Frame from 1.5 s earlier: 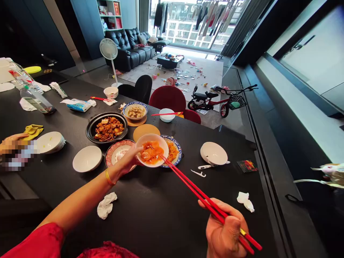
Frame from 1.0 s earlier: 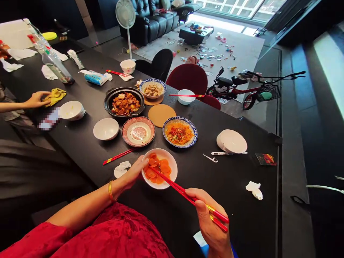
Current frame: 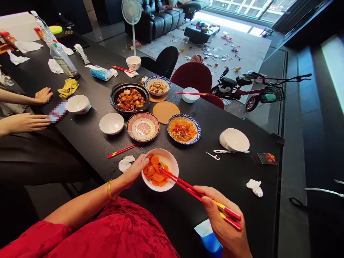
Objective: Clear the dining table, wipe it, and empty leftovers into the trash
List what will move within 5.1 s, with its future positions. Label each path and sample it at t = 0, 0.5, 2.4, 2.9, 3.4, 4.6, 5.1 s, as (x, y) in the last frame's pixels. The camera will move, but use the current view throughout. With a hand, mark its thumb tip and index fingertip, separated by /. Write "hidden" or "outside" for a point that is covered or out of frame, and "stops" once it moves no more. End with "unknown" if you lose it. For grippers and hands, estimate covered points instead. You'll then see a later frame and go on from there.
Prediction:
red chopsticks with gold bands: (198, 195) (208, 208) hidden (229, 191) (193, 149) (205, 161) (207, 159)
white carrot bowl: (160, 170) (161, 170) hidden (177, 155) (190, 124) (166, 118) (147, 124)
right hand: (203, 197)/(195, 190) (211, 217)/(201, 204) unknown

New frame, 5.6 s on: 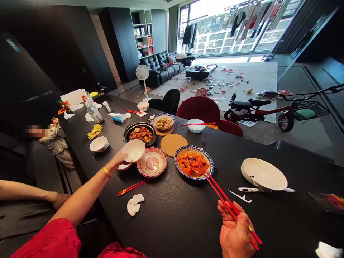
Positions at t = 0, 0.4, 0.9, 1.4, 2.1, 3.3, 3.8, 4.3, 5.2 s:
red chopsticks with gold bands: (227, 201) (219, 193) (223, 198) (230, 203) (242, 205) (200, 170) (200, 164) (202, 182) (212, 192)
white carrot bowl: (133, 151) (122, 157) (122, 160) stops
blue patterned mushroom plate: (164, 122) (164, 122) (164, 122) (163, 125) (167, 126) (185, 148) (186, 145) (184, 145) (172, 145)
left hand: (130, 155)/(130, 150) (118, 160)/(116, 156) (135, 140)/(134, 135) (164, 129)/(163, 128) (158, 132)/(160, 129) (172, 145)/(176, 132) (171, 143)/(174, 132) (171, 143)/(175, 131) (160, 143)/(161, 135)
right hand: (242, 211)/(232, 202) (233, 202)/(225, 195) (241, 207)/(229, 199) (260, 228)/(241, 214) (280, 233)/(253, 212) (211, 179)/(202, 171) (211, 175)/(202, 167) (212, 189)/(203, 182) (222, 200)/(214, 192)

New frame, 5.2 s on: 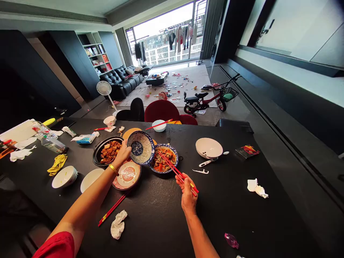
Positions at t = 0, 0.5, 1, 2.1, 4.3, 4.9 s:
red chopsticks with gold bands: (180, 175) (185, 173) (179, 173) (176, 175) (157, 153) (167, 169)
blue patterned mushroom plate: (140, 148) (101, 156) (108, 172) (124, 171) stops
small white bowl with scraps: (110, 121) (110, 121) (110, 121) (110, 121) (126, 120) (159, 146)
left hand: (129, 149)/(129, 142) (95, 168)/(97, 164) (99, 181)/(100, 175) (92, 188)/(94, 185) (118, 118)/(122, 119) (155, 145)/(158, 137)
right hand: (186, 178)/(182, 174) (193, 176)/(189, 173) (187, 174)/(183, 171) (179, 178)/(178, 172) (161, 162)/(165, 164) (172, 170)/(171, 169)

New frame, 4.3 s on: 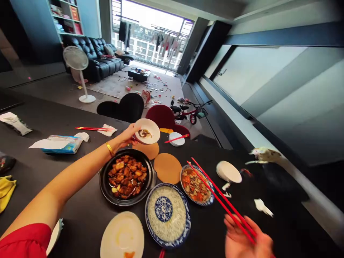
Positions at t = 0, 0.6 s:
red chopsticks with gold bands: (221, 199) (220, 213)
small white bowl with scraps: (147, 131) (215, 187)
left hand: (141, 128)/(140, 127) (197, 177)/(192, 162)
right hand: (265, 232)/(244, 221) (234, 219)/(218, 208)

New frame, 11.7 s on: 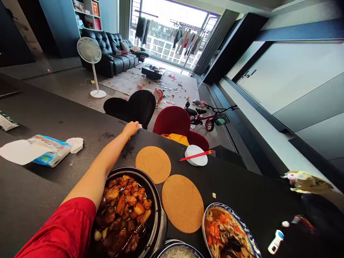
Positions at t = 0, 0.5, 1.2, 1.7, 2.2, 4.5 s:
blue patterned plate with orange leftovers: (230, 233) (230, 233) (230, 233) (230, 233) outside outside
flat white tissue: (139, 126) (131, 135) (232, 237) outside stops
crumpled white tissue: hidden hidden outside outside outside (204, 195)
left hand: (139, 126)/(138, 128) (135, 132)/(134, 135) (230, 233)/(220, 222) (206, 203)/(197, 189) (231, 255)/(211, 219) (203, 192)/(200, 192)

